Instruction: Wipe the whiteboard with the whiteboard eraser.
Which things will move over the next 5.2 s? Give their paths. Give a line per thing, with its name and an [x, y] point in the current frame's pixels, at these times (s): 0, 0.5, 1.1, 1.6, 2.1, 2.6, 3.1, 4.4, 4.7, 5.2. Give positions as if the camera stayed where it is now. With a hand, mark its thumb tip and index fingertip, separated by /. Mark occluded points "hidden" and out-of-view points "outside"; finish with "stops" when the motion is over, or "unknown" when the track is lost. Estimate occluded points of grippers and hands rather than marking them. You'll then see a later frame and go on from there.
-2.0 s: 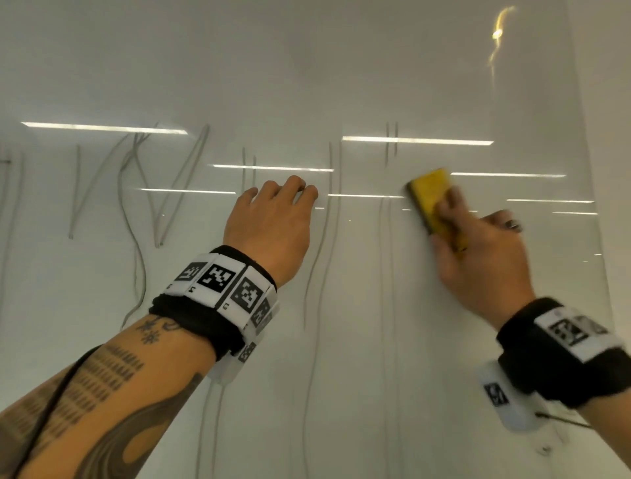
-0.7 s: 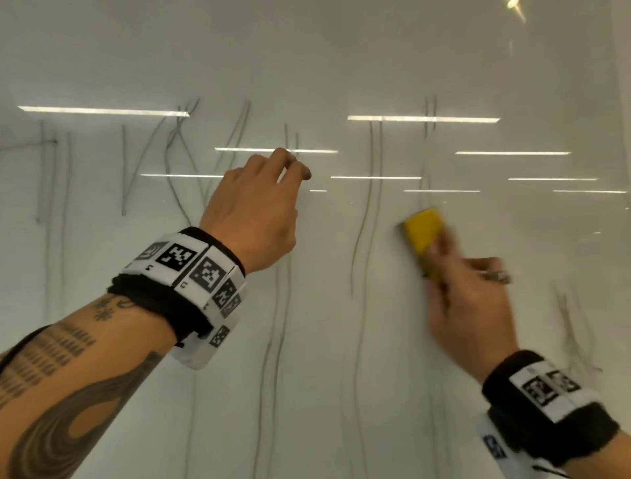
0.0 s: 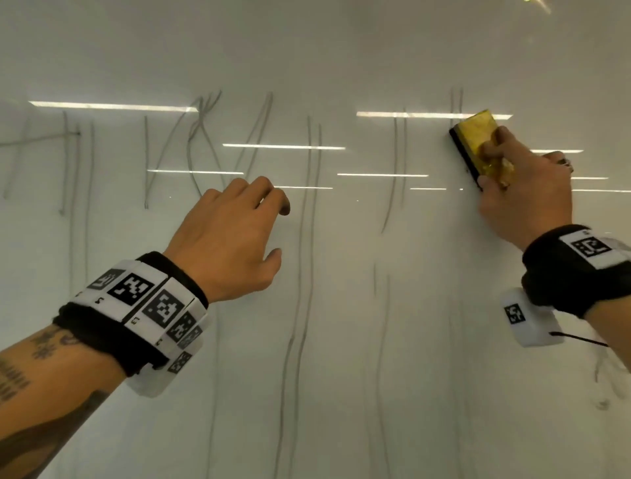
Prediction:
yellow whiteboard eraser: [483, 149] [485, 100] [446, 76] [399, 100] [350, 96] [311, 107] [255, 182] [227, 62] [156, 232] [97, 213]
left hand: [280, 250]/[280, 209] [280, 269]/[289, 228] [288, 260]/[300, 219] [235, 245]/[235, 210] [181, 320]/[163, 219] [183, 332]/[167, 229] [181, 330]/[166, 226] [77, 356]/[51, 266] [56, 357]/[38, 276] [34, 356]/[45, 278]
right hand: [489, 172]/[492, 138] [490, 120]/[491, 94] [454, 103]/[449, 79] [407, 130]/[402, 101] [364, 126]/[355, 94] [326, 132]/[314, 92] [286, 200]/[251, 183] [246, 96]/[238, 67] [201, 257]/[160, 245] [135, 236]/[101, 223]

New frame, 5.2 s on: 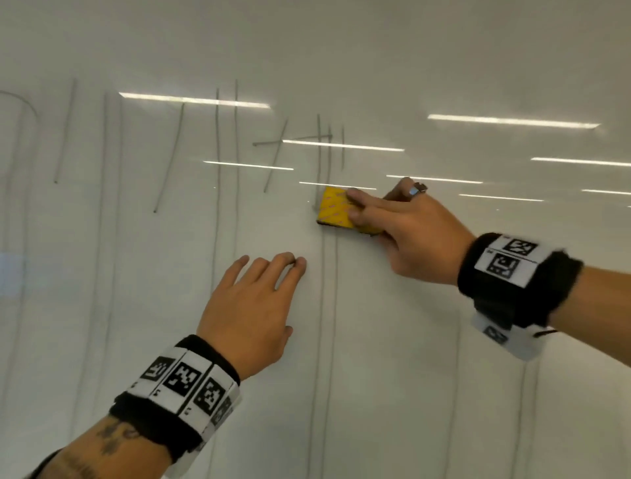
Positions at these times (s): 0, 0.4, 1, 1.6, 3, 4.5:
yellow whiteboard eraser: [351, 211] [331, 148] [324, 217] [277, 234] [235, 84] [124, 179]
left hand: [289, 336]/[295, 266] [288, 337]/[294, 266] [290, 337]/[293, 274] [182, 307]/[167, 255] [169, 347]/[173, 266] [66, 336]/[65, 231]
right hand: [385, 235]/[355, 221] [353, 179]/[334, 151] [353, 241]/[331, 223] [312, 253]/[279, 241] [253, 101]/[242, 81] [154, 208]/[118, 179]

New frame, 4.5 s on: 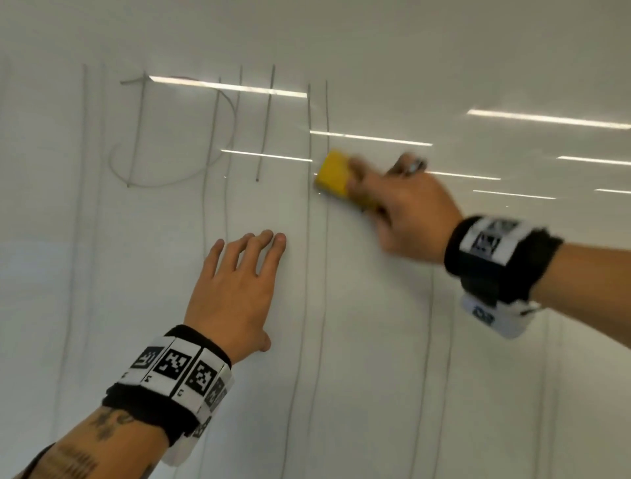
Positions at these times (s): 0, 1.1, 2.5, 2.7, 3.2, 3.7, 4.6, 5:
yellow whiteboard eraser: [350, 180] [303, 145] [254, 55] [213, 102] [206, 78] [179, 46] [109, 121] [65, 171]
left hand: [272, 342]/[277, 233] [269, 347]/[269, 236] [167, 330]/[178, 257] [168, 328]/[177, 257] [165, 321]/[171, 255] [120, 319]/[111, 273] [35, 299]/[48, 230] [36, 318]/[54, 238]
right hand: [375, 211]/[349, 180] [327, 178]/[298, 150] [271, 81]/[259, 54] [228, 134]/[216, 104] [219, 113]/[207, 75] [189, 80]/[187, 50] [138, 143]/[108, 119] [101, 195]/[66, 182]

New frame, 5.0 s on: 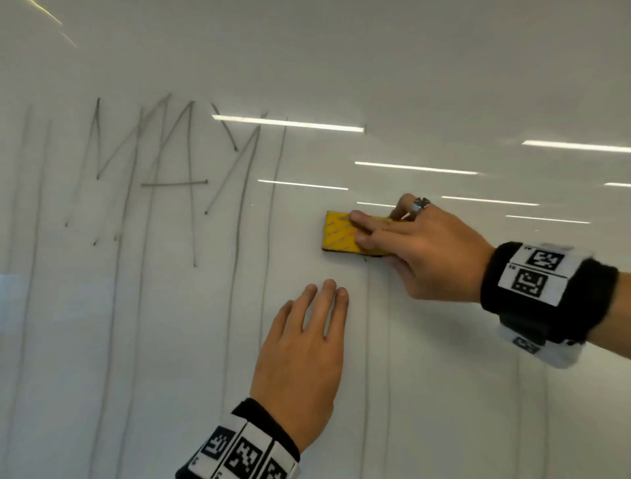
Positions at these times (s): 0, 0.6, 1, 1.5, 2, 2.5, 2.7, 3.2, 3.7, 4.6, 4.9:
yellow whiteboard eraser: [357, 234] [345, 222] [291, 211] [247, 205] [232, 177] [225, 148] [184, 269] [151, 223] [147, 164] [138, 105] [62, 209]
left hand: [321, 395]/[331, 303] [326, 391]/[336, 305] [269, 336]/[273, 307] [182, 361]/[179, 317] [188, 367]/[184, 321] [184, 365]/[184, 323] [135, 331]/[128, 293] [69, 341]/[74, 290] [74, 346]/[80, 298] stops
right hand: [398, 259]/[363, 246] [378, 242]/[350, 229] [318, 239]/[295, 218] [280, 236]/[251, 209] [258, 212]/[232, 179] [247, 178]/[232, 152] [222, 292]/[191, 282] [180, 243]/[153, 227] [170, 191]/[143, 162] [158, 126]/[143, 102] [93, 234]/[64, 214]

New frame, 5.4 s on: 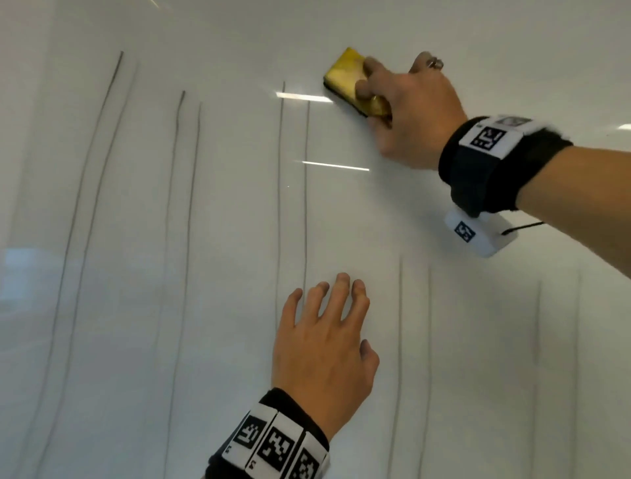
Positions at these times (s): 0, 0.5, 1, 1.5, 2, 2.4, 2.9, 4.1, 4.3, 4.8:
yellow whiteboard eraser: [358, 85] [354, 47] [319, 71] [259, 125] [194, 143] [148, 192] [112, 172] [80, 182] [79, 193] [101, 215]
left hand: [365, 350]/[350, 294] [331, 322]/[315, 282] [195, 304]/[164, 250] [187, 310]/[127, 228] [184, 314]/[136, 239] [181, 309]/[126, 233] [176, 315]/[144, 251] [39, 232]/[48, 222] [52, 186]/[71, 215] [113, 195]/[83, 195]
right hand: [374, 123]/[361, 94] [373, 81]/[364, 53] [340, 100]/[324, 68] [287, 146]/[264, 122] [224, 163]/[205, 151] [177, 217]/[154, 204] [142, 195]/[118, 181] [109, 214]/[89, 183] [102, 232]/[96, 180] [114, 249]/[127, 219]

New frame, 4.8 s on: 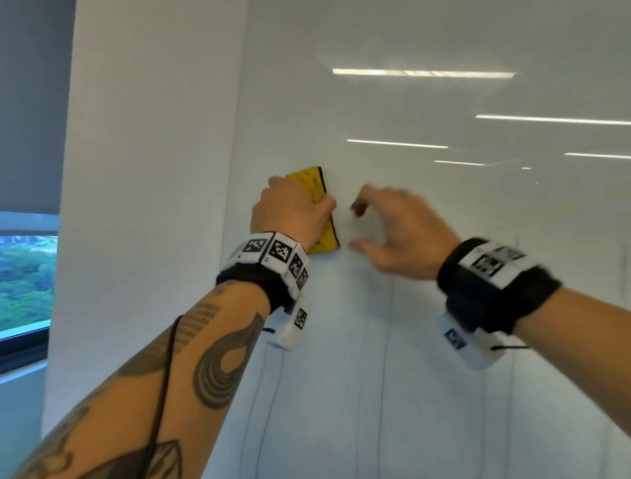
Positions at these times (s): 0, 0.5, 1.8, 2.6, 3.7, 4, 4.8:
yellow whiteboard eraser: [311, 210] [300, 220] [305, 339] [371, 219] [381, 367] [418, 258] [509, 435]
left hand: [328, 192]/[290, 192] [292, 243]/[294, 199] [295, 357]/[308, 319] [360, 242]/[367, 200] [361, 379]/[389, 348] [403, 283]/[414, 241] [481, 446]/[519, 415]
right hand: [352, 242]/[358, 214] [457, 195]/[453, 161] [459, 192]/[451, 173] [469, 188]/[460, 145] [566, 145]/[581, 106] [590, 176]/[586, 131] [606, 181]/[588, 144]

